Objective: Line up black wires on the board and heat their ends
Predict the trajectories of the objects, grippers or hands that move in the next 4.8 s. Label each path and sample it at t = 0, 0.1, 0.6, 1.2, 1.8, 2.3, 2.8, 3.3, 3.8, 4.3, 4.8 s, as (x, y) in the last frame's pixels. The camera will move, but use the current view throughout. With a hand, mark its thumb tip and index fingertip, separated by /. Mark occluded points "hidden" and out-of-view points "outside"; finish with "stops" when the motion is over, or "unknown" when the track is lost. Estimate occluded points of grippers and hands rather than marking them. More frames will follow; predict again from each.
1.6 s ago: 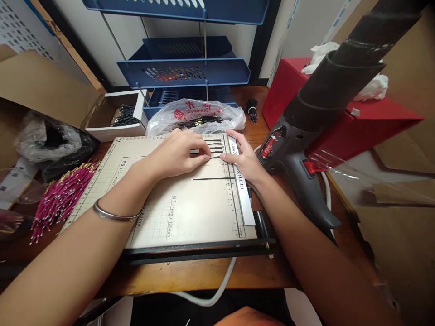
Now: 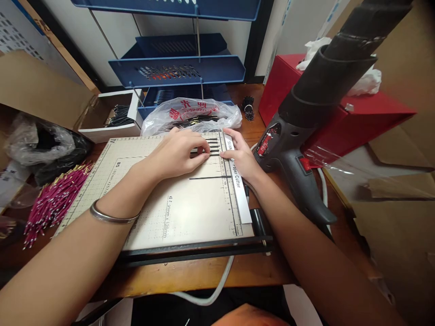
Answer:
black wire: (207, 177) (207, 177) (207, 177) (207, 177) (207, 177) (207, 177) (214, 174) (210, 161) stops
left hand: (207, 154)/(206, 157) (208, 154)/(207, 157) (209, 154)/(206, 157) (209, 153)/(206, 157) (209, 153)/(208, 157) (210, 153)/(207, 156) (218, 173)/(215, 178) (208, 160)/(207, 163) (208, 158)/(206, 161) (209, 152)/(206, 155) (208, 152)/(208, 157)

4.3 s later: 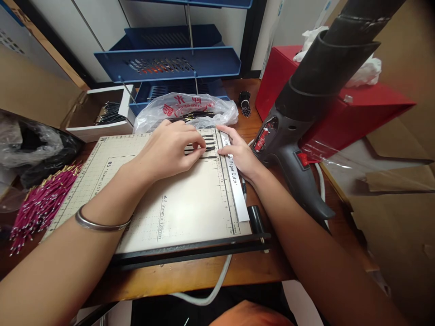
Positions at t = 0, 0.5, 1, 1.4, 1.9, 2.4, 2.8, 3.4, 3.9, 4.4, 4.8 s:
black wire: (208, 150) (208, 151) (206, 152) (207, 153) (199, 156) (201, 155) (199, 155) (204, 153) (208, 153) stops
left hand: (204, 149)/(201, 152) (203, 149)/(203, 154) (202, 151)/(202, 154) (203, 149)/(202, 154) (196, 145)/(195, 151) (195, 153)/(195, 157) (192, 153)/(195, 158) (199, 152)/(199, 156) (203, 152)/(202, 154) stops
right hand: (218, 152)/(214, 127) (215, 149)/(213, 127) (211, 150)/(214, 128) (210, 149)/(214, 128) (209, 150)/(214, 128) (209, 153)/(211, 130) (209, 154)/(212, 130) (209, 151)/(212, 131) (215, 146)/(212, 131) (217, 152)/(212, 131) (216, 152)/(212, 131)

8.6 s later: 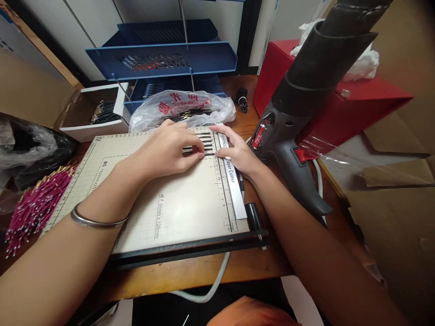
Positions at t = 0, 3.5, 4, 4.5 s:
black wire: (206, 155) (194, 156) stops
right hand: (216, 155)/(208, 130) (214, 143)/(213, 127) (214, 143)/(213, 128) (212, 132)/(214, 119)

